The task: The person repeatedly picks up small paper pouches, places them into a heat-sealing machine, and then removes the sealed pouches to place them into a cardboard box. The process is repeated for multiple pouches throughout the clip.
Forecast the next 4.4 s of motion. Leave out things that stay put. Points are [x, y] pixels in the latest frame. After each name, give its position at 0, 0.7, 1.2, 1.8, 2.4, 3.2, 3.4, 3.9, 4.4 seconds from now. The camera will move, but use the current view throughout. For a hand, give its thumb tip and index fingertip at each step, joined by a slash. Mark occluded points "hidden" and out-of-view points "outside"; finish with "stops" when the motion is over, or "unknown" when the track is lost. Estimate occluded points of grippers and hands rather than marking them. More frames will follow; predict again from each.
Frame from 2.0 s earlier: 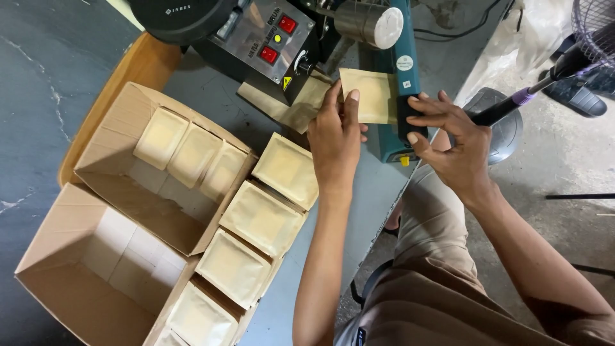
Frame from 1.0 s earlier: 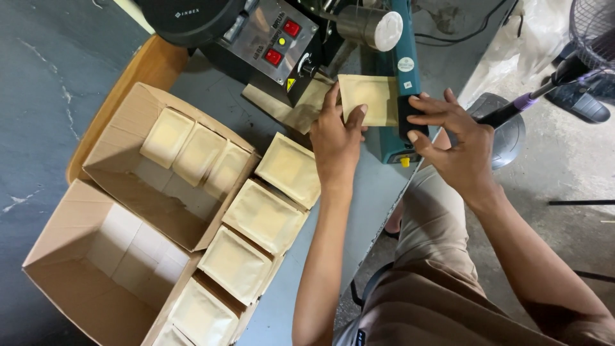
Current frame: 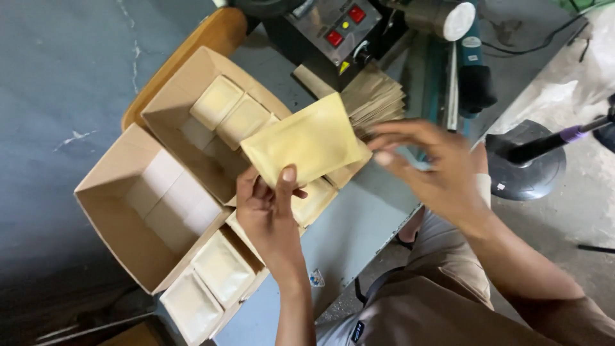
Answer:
tan paper pouch: [302, 142] [215, 171] [224, 192] [214, 200] [244, 207] [239, 223] [239, 220] [237, 192] [206, 195]
left hand: [288, 168]/[276, 165] [210, 195]/[201, 192] [202, 216]/[208, 212] [194, 231]/[201, 224] [217, 223]/[223, 222] [209, 224]/[223, 252] [198, 230]/[223, 246] [225, 215]/[224, 223] [209, 217]/[206, 215]
right hand: [376, 157]/[375, 128] [224, 130]/[233, 139] [243, 157]/[265, 171] [245, 173]/[272, 191] [250, 170]/[260, 173] [235, 198]/[244, 197] [244, 190]/[255, 193] [257, 162]/[263, 163] [240, 214]/[255, 206]

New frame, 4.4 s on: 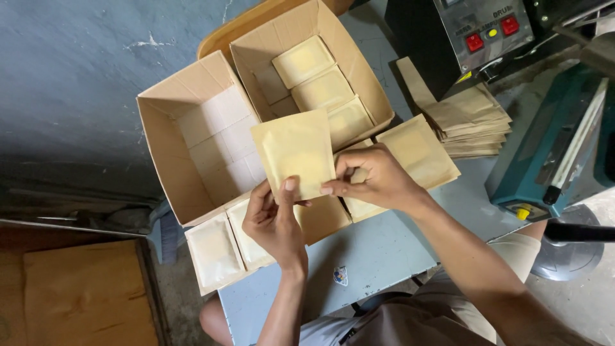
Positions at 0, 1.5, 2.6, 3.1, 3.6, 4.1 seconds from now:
tan paper pouch: [295, 156] [299, 195] [315, 171] [341, 179] [341, 192] [320, 182]
left hand: [290, 179]/[285, 176] [249, 197]/[272, 206] [283, 184]/[300, 187] [325, 182]/[323, 207] [315, 180]/[319, 188] [291, 178]/[293, 175]
right hand: [323, 189]/[340, 187] [322, 219]/[347, 209] [344, 154]/[356, 177] [326, 172]/[353, 152] [328, 165]/[337, 163] [331, 180]/[347, 170]

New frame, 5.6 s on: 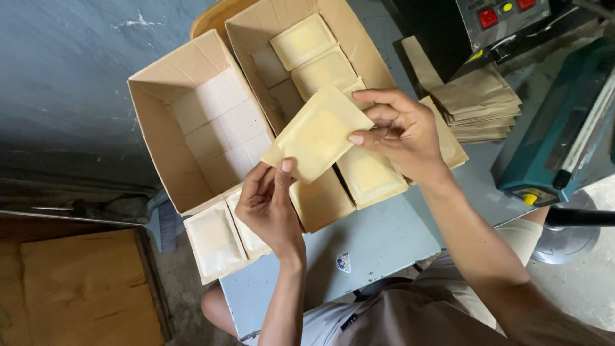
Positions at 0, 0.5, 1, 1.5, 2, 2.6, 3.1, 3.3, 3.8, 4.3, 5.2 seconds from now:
tan paper pouch: [318, 134] [365, 78] [322, 193] [315, 193] [313, 193] [324, 196] stops
tan paper pouch: [323, 71] [323, 71] [323, 71] [323, 71] [323, 71] [323, 71] [323, 71] [323, 71] [313, 81] [293, 52] [319, 154]
left hand: [287, 161]/[277, 154] [243, 168]/[247, 155] [239, 170]/[238, 158] [265, 186]/[265, 177] [267, 184]/[269, 176] [271, 175]/[268, 165] [284, 176]/[286, 161] [283, 175]/[286, 159] [284, 179]/[285, 162] [280, 174]/[274, 154] [301, 172]/[299, 175]
right hand: [354, 140]/[358, 95] [404, 92]/[425, 68] [326, 166]/[317, 147] [317, 167]/[308, 152] [330, 217]/[310, 184] [330, 233]/[308, 188] [327, 112]/[322, 98] [327, 95]/[312, 83] [323, 99]/[315, 83] [321, 60]/[298, 49] [355, 180]/[360, 197]

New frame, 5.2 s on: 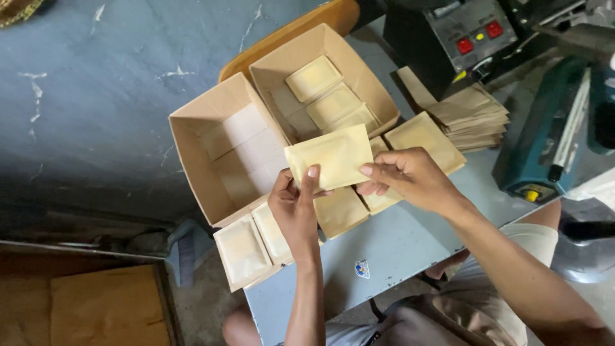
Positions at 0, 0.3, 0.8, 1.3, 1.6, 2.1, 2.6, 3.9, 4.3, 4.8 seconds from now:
tan paper pouch: [330, 160] [404, 155] [523, 133] [596, 124] [592, 114] [595, 107] [597, 105] [574, 107] [580, 109] [602, 110]
teal heat sealer arm with black handle: [604, 125] [604, 125] [604, 125] [604, 128] [592, 138] [570, 152] [562, 155] [558, 155] [558, 155] [584, 140]
left hand: [316, 165]/[314, 170] [372, 161]/[369, 165] [473, 133]/[452, 126] [547, 122]/[525, 108] [543, 118]/[528, 101] [552, 113]/[527, 100] [545, 108]/[531, 89] [516, 147]/[537, 111] [516, 144]/[542, 112] [522, 132]/[549, 117]
right hand: [361, 171]/[367, 187] [420, 177]/[423, 200] outside outside outside [604, 151]/[612, 150] [593, 158]/[599, 157] [585, 155]/[591, 153] [588, 154]/[597, 154] outside

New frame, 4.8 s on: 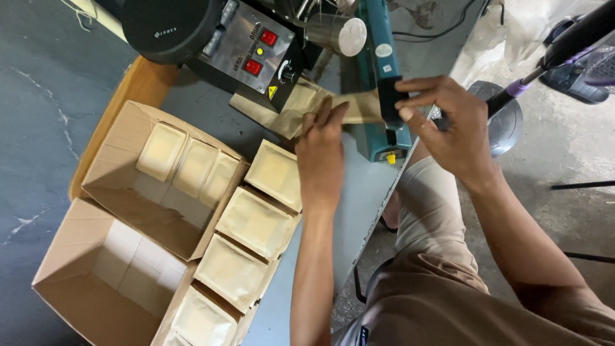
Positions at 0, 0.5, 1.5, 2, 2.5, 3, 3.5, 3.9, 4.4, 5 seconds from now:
tan paper pouch: [356, 108] [314, 98] [353, 109] [350, 107] [348, 108] [347, 107] [347, 107] [347, 106] [348, 108] [330, 122]
teal heat sealer arm with black handle: [392, 101] [399, 92] [397, 94] [393, 108] [389, 116] [389, 116] [390, 116] [390, 116] [391, 117] [398, 91]
left hand: [335, 131]/[346, 107] [310, 119]/[306, 119] [340, 109]/[315, 90] [345, 109]/[317, 89] [340, 107]/[315, 87] [333, 110]/[315, 87] [334, 108]/[315, 86] [331, 110]/[314, 86] [341, 113]/[315, 87] [319, 135]/[287, 112]
right hand: [399, 104]/[398, 100] [398, 117]/[406, 95] [399, 117]/[405, 98] [393, 132]/[399, 117] [387, 142]/[392, 132] [389, 143]/[390, 131] [390, 144]/[390, 130] [389, 144]/[391, 131] [391, 145]/[391, 132] [400, 112]/[407, 98]

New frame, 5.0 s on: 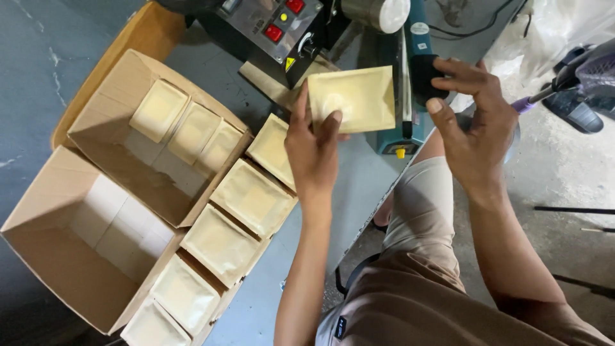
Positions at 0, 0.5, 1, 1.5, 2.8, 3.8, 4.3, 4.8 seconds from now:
tan paper pouch: [352, 100] [267, 167] [211, 207] [157, 219] [202, 232] [207, 230] [151, 254] [161, 228]
left hand: [339, 111]/[307, 82] [253, 196]/[214, 172] [212, 231]/[177, 218] [114, 251]/[129, 242] [170, 238]/[179, 238] [166, 238]/[186, 250] [109, 281]/[144, 276] [156, 237]/[152, 241]
right hand: [433, 97]/[441, 84] [340, 182]/[340, 150] [228, 158]/[246, 171] [160, 186]/[162, 173] [189, 193]/[208, 206] [198, 198]/[219, 209] [178, 241]/[211, 246] [192, 191]/[209, 201]

